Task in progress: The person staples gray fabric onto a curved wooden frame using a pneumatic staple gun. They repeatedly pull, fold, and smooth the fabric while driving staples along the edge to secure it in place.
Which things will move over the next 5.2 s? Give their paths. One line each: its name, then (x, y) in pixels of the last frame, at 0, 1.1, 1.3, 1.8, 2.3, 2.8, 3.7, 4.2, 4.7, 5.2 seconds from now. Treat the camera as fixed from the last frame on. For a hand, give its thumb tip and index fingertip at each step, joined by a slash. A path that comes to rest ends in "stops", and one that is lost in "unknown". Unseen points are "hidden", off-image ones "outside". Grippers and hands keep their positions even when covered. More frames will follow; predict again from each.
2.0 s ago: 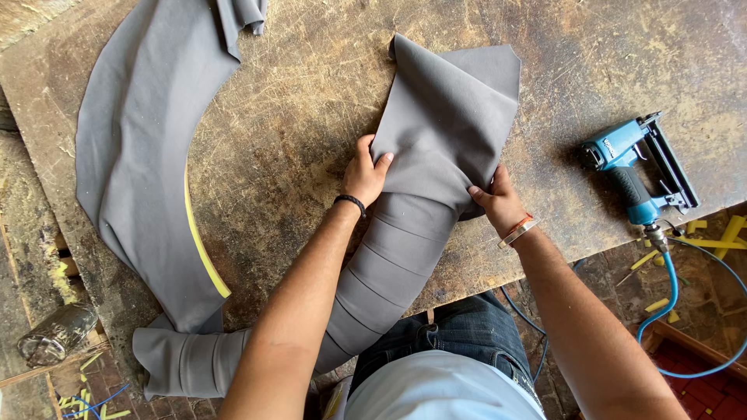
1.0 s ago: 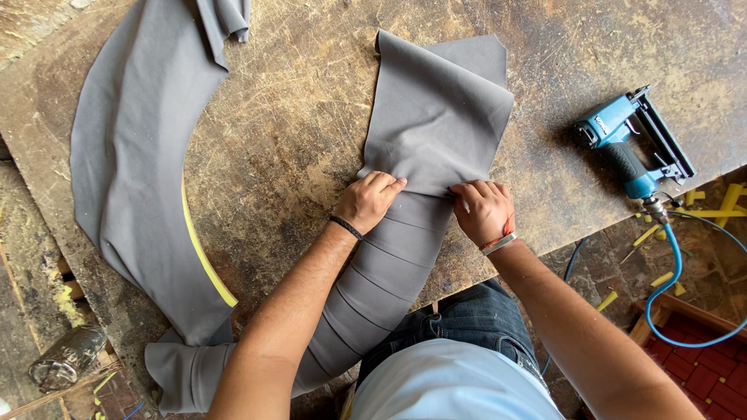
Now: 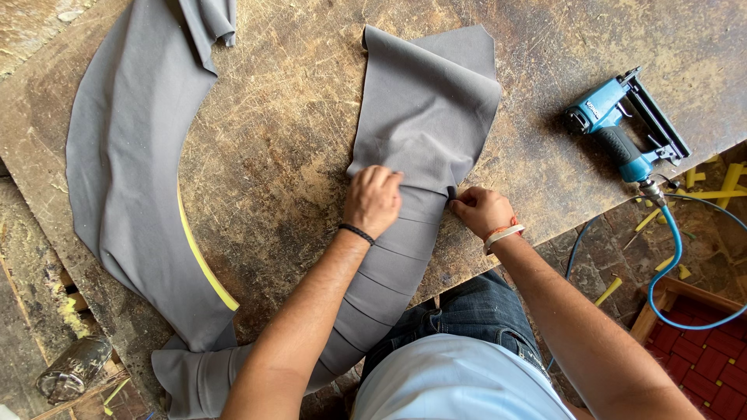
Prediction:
curved frame with pleated gray fabric: (373, 292) (376, 294) (377, 297) (376, 297) (375, 294) (374, 293) (388, 296) (458, 285) (465, 287) (462, 275)
left hand: (397, 185)/(402, 175) (426, 189)/(431, 187) (423, 190)/(432, 189) (424, 191)/(431, 190) (398, 184)/(402, 180) (363, 179)/(363, 176) (380, 172)/(390, 191) (446, 158)/(446, 152) (473, 131)/(460, 145) (471, 117)/(469, 143)
right hand: (454, 208)/(461, 205) (454, 196)/(452, 175) (485, 181)/(486, 170) (448, 196)/(448, 185) (451, 200)/(453, 197) (390, 219)/(388, 174) (422, 238)/(427, 178) (464, 224)/(475, 159) (462, 214)/(466, 159) (524, 144)/(513, 123)

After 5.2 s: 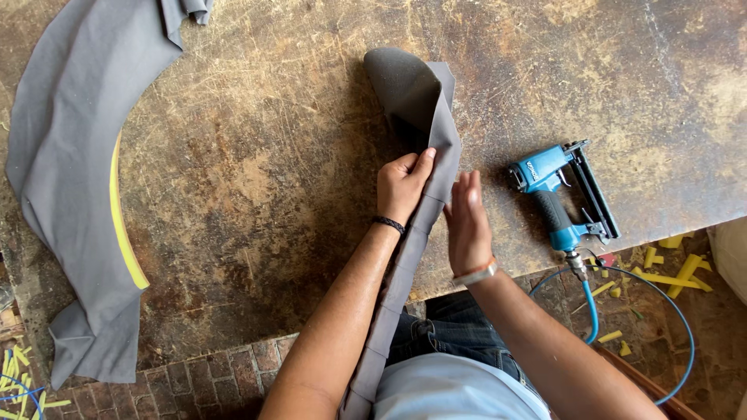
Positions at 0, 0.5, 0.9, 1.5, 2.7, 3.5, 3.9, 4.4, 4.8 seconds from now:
curved frame with pleated gray fabric: (390, 303) (397, 299) (408, 305) (357, 324) (335, 280) (255, 324) (275, 350) (291, 329) (281, 325)
blue pneumatic staple gun: (563, 196) (563, 196) (553, 183) (531, 179) (551, 162) (562, 171) stops
left hand: (432, 149)/(428, 174) (444, 150)/(432, 175) (457, 155)/(445, 180) (471, 166)/(455, 155) (349, 139)/(343, 145) (313, 176)/(320, 186) (360, 219)/(371, 228) (385, 251)/(403, 228) (393, 245)/(404, 228)
right hand: (471, 188)/(475, 164) (453, 221)/(459, 177) (530, 205)/(560, 161) (515, 191)/(544, 192) (524, 179)/(536, 134) (387, 208)/(393, 185) (406, 230)/(407, 228) (431, 243)/(433, 238) (403, 265)/(421, 268)

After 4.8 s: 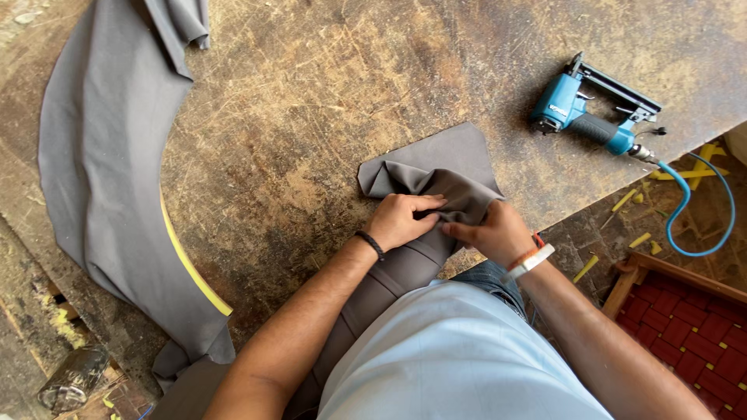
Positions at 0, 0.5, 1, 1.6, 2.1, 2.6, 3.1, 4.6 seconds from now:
curved frame with pleated gray fabric: (356, 315) (363, 313) (342, 307) (301, 265) (302, 257) (289, 249) (317, 233) (307, 231)
blue pneumatic staple gun: (592, 107) (592, 107) (592, 107) (592, 107) (592, 107) (592, 107) (592, 107) (450, 244)
left hand: (436, 217)/(442, 198) (441, 220)/(448, 207) (439, 250)/(461, 209) (399, 199)/(422, 170) (411, 181)/(417, 172) (414, 167)/(409, 162) (403, 178)/(385, 179) (377, 172)/(388, 148)
right hand: (451, 232)/(468, 231) (466, 230)/(466, 221) (482, 206)/(452, 214) (417, 193)/(411, 192) (440, 171)/(401, 180) (409, 183)/(403, 190) (410, 186)/(407, 191) (419, 229)/(420, 231)

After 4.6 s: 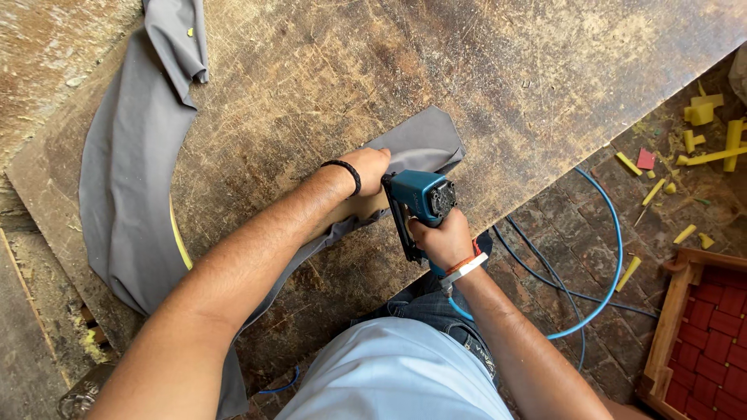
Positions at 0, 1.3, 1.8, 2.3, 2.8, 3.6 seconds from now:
curved frame with pleated gray fabric: (309, 243) (349, 339) (354, 330) (388, 297) (387, 273) (377, 230)
blue pneumatic staple gun: (420, 210) (524, 73) stops
left hand: (370, 179)/(379, 157) (422, 243)/(373, 218) (407, 236)/(366, 225) (396, 226)/(371, 223) (380, 212)/(375, 239) (365, 177)/(346, 179)
right hand: (413, 224)/(414, 227) (382, 194)/(369, 165) (391, 144)/(385, 166) (374, 87)/(389, 96) (436, 38)/(447, 29) (406, 16)/outside

